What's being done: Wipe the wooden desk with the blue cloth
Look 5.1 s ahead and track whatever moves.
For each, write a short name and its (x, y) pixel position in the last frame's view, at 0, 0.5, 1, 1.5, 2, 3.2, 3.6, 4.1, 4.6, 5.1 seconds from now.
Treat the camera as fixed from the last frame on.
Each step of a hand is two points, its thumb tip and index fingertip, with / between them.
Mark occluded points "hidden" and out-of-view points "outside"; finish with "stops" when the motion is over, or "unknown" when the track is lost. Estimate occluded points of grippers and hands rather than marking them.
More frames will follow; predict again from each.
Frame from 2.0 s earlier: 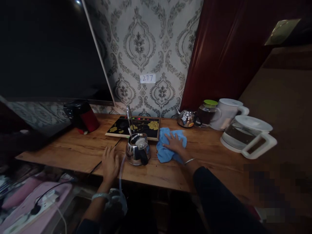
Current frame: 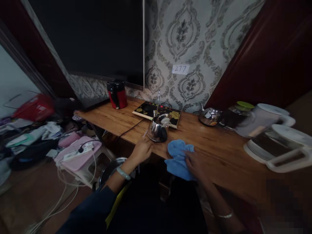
blue cloth: (180, 159) (188, 156) (188, 155) (144, 154) (107, 114) (118, 119) stops
left hand: (151, 147)/(154, 147) (158, 149)/(160, 147) (164, 155)/(165, 143) (148, 153)/(147, 144) (106, 109)/(101, 100) (123, 122)/(118, 119) stops
right hand: (186, 158)/(180, 152) (197, 151)/(192, 145) (197, 152)/(193, 144) (147, 171)/(144, 151) (179, 150)/(179, 140) (187, 151)/(185, 147) stops

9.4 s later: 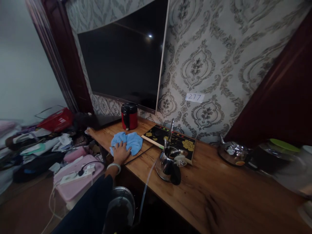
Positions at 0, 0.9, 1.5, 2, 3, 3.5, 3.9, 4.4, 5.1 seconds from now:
right hand: (206, 209)/(204, 196) (208, 205)/(204, 196) (207, 204)/(205, 195) (207, 204)/(204, 194) (208, 201)/(204, 191) stops

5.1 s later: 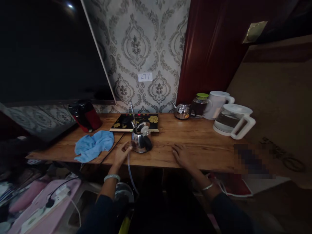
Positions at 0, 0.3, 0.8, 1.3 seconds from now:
left hand: (132, 147)/(130, 143) (132, 146)/(130, 144) (128, 146)/(130, 147) (128, 148)/(130, 150)
right hand: (174, 151)/(171, 147) (174, 151)/(171, 147) (157, 151)/(158, 142) (147, 154)/(152, 139)

